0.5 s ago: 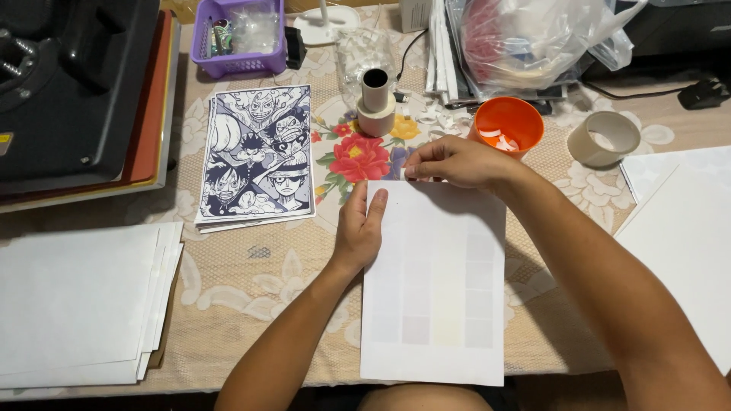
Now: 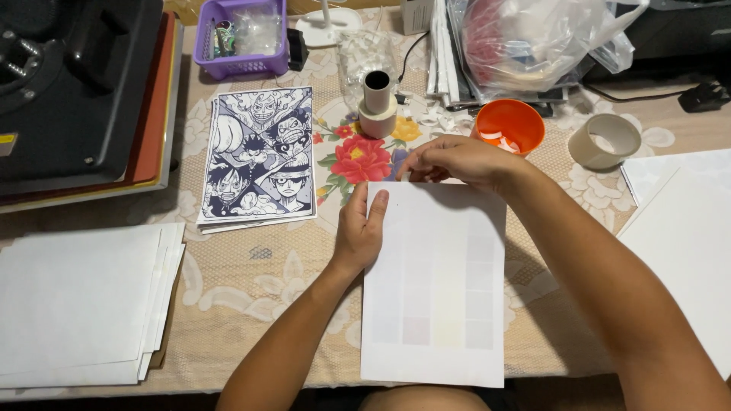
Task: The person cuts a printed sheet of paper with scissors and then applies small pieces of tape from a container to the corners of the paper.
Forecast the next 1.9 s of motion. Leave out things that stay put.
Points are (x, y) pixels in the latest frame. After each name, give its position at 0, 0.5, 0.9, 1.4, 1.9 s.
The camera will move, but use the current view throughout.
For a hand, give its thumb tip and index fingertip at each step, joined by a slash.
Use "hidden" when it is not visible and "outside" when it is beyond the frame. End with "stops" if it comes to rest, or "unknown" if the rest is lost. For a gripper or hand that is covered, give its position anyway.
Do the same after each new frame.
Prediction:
left hand: (376, 193)/(381, 199) (374, 191)/(381, 198) (374, 191)/(381, 197) (373, 191)/(381, 193) (394, 200)/(393, 198)
right hand: (409, 162)/(401, 176) (403, 181)/(392, 168) (406, 197)/(391, 170) (403, 195)/(393, 175) (416, 186)/(405, 171)

